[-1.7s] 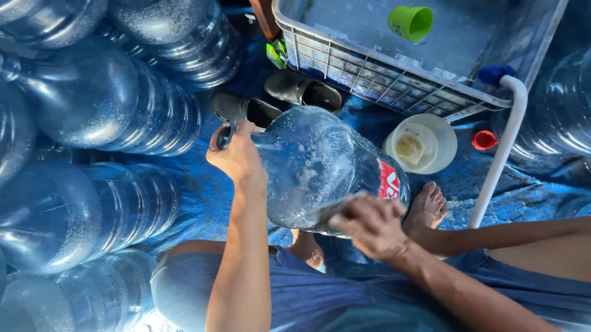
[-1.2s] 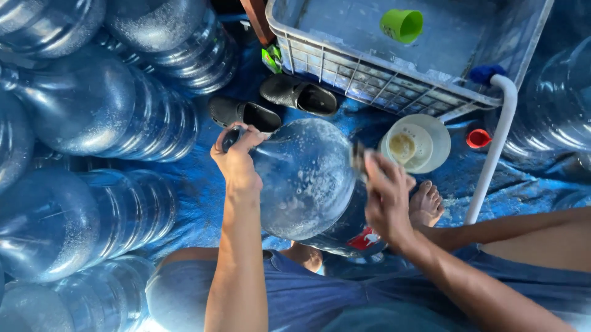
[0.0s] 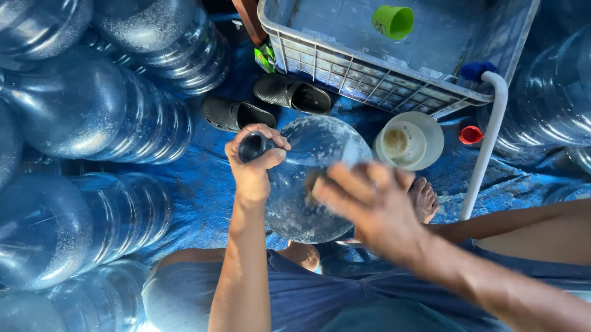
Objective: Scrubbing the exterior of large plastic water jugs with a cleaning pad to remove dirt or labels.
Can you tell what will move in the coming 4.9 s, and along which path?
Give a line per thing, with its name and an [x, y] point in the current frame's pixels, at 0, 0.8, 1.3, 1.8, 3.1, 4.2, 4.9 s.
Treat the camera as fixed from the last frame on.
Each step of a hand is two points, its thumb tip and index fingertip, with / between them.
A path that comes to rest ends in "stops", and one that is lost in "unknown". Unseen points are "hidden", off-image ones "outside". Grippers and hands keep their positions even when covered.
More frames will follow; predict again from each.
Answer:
large clear blue water jug with red label: [312, 180] [340, 203] [324, 196] [321, 196] [316, 180] [302, 183] [311, 181]
small dark scrubbing brush: [316, 184] [334, 167] [345, 157] [350, 177] [356, 141] [352, 165] [361, 151]
left hand: [288, 153]/[273, 141] [326, 176]/[318, 159] [312, 173]/[304, 156] [308, 172]/[301, 159] [280, 148]/[270, 137] [258, 143]/[243, 135] [275, 163]/[261, 142]
right hand: [364, 203]/[321, 181] [341, 151]/[312, 146] [377, 192]/[336, 155] [387, 202]/[346, 166] [381, 181]/[350, 145] [363, 192]/[351, 170] [379, 183]/[360, 157]

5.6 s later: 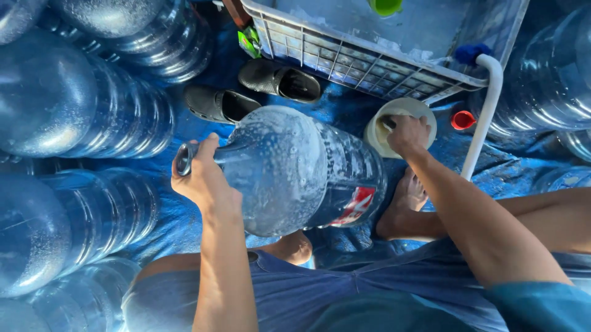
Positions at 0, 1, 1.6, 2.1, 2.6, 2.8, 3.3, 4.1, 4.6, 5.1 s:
large clear blue water jug with red label: [297, 172] [285, 168] [285, 166] [281, 161] [280, 156] [280, 154] [281, 158] [283, 167] [286, 170] [289, 168]
small dark scrubbing brush: [388, 123] [341, 165] [339, 175] [348, 179] [331, 190] [319, 191] [349, 169] [323, 141] [338, 145] [392, 116]
left hand: [218, 138]/[199, 146] [198, 146]/[183, 156] [200, 148]/[186, 158] [191, 150]/[181, 160] [186, 150]/[175, 159] [185, 150]/[172, 159] [192, 155]/[171, 160] [196, 152]/[183, 165] [203, 156]/[184, 164] [216, 160]/[190, 152]
right hand: [390, 132]/[389, 126] [343, 184]/[344, 156] [337, 190]/[348, 167] [338, 194]/[353, 173] [324, 206]/[332, 181] [322, 207]/[322, 184] [342, 181]/[349, 159] [336, 163]/[330, 134] [352, 167]/[341, 136] [399, 124]/[396, 120]

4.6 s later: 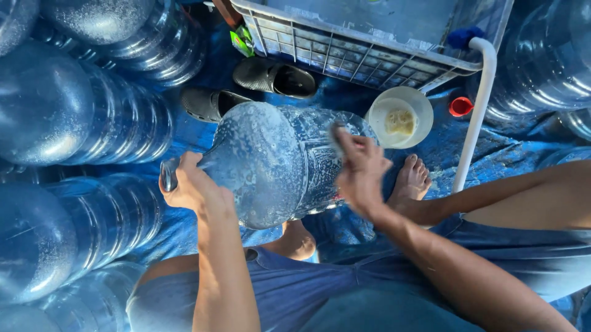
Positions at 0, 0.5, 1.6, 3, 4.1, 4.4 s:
large clear blue water jug with red label: [284, 164] [288, 162] [279, 166] [287, 177] [288, 165] [292, 166]
small dark scrubbing brush: [337, 137] [392, 106] [301, 114] [320, 133] [329, 139] [333, 121]
left hand: [202, 154]/[183, 162] [215, 157]/[189, 151] [209, 142]/[186, 144] [222, 146]/[195, 139] [226, 136]/[198, 134] [237, 139]/[207, 133]
right hand: [352, 159]/[339, 128] [399, 113]/[396, 110] [313, 127]/[306, 106] [339, 144]/[324, 122] [331, 155]/[332, 125] [343, 136]/[336, 113]

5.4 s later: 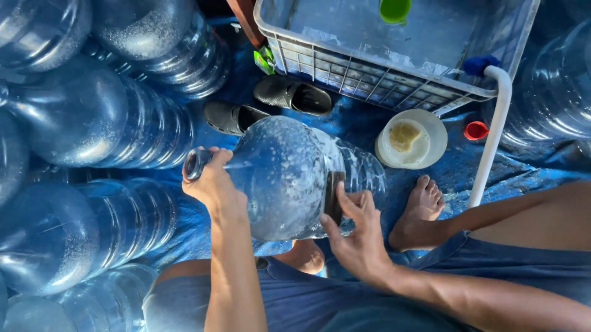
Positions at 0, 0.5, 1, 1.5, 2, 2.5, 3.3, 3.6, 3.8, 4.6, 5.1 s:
large clear blue water jug with red label: [297, 179] [291, 165] [294, 165] [290, 164] [289, 165] [292, 170] [296, 179] [297, 187] [292, 181] [295, 182] [299, 174]
small dark scrubbing brush: [333, 196] [328, 187] [330, 189] [334, 170] [322, 152] [322, 177] [334, 196] [332, 142] [336, 174] [342, 147] [347, 178]
left hand: [228, 149]/[208, 150] [231, 141]/[201, 144] [230, 146]/[207, 148] [223, 150]/[201, 153] [224, 151]/[203, 154] [233, 149]/[211, 148] [235, 141]/[209, 147] [248, 153]/[226, 153] [239, 151]/[217, 148] [252, 161]/[222, 151] [252, 157]/[223, 144]
right hand: [325, 211]/[334, 182] [332, 202]/[336, 172] [328, 205]/[336, 172] [352, 189]/[338, 160] [348, 175]/[328, 156] [352, 185]/[326, 167] [329, 210]/[342, 176] [338, 146]/[337, 136] [333, 181]/[341, 158] [350, 168]/[347, 140] [345, 192]/[353, 160]

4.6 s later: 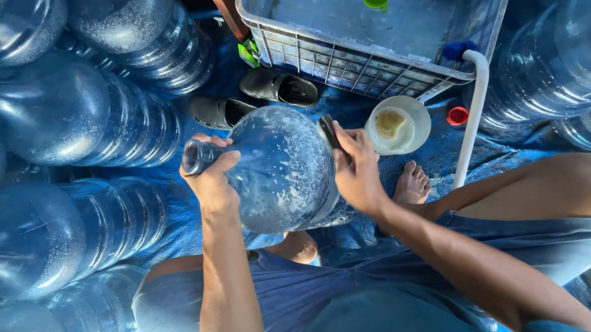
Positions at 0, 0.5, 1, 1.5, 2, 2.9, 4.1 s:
small dark scrubbing brush: [329, 133] [335, 163] [335, 138] [346, 139] [339, 139] [334, 140] [333, 142]
left hand: [240, 150]/[210, 141] [240, 147]/[210, 134] [242, 153]/[213, 139] [236, 151]/[208, 136] [233, 147]/[203, 137] [237, 154]/[208, 137] [212, 150]/[186, 142]
right hand: [338, 154]/[334, 125] [333, 177]/[340, 144] [344, 148]/[338, 125] [354, 146]/[345, 127] [347, 155]/[342, 135] [350, 149]/[335, 128] [343, 151]/[332, 137]

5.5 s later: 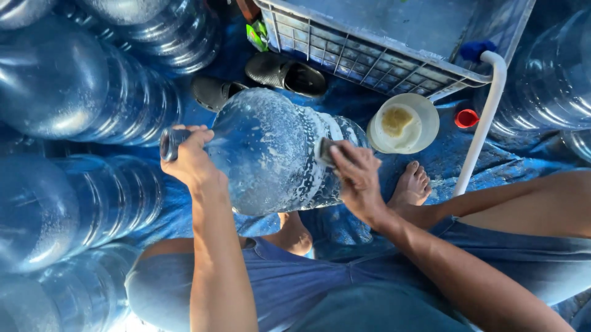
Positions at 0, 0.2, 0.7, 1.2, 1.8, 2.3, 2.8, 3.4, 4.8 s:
large clear blue water jug with red label: [280, 154] [279, 154] [278, 153] [283, 152] [283, 147] [281, 146] [274, 143] [277, 145] [285, 154]
small dark scrubbing brush: [329, 153] [354, 136] [333, 177] [338, 168] [340, 157] [338, 168] [331, 156] [348, 127] [363, 130]
right hand: [339, 165]/[332, 148] [361, 139]/[357, 120] [333, 185]/[339, 165] [339, 172]/[335, 165] [336, 169]/[343, 148] [336, 177]/[342, 155] [328, 165]/[335, 139] [360, 147]/[345, 122] [380, 130]/[371, 113]

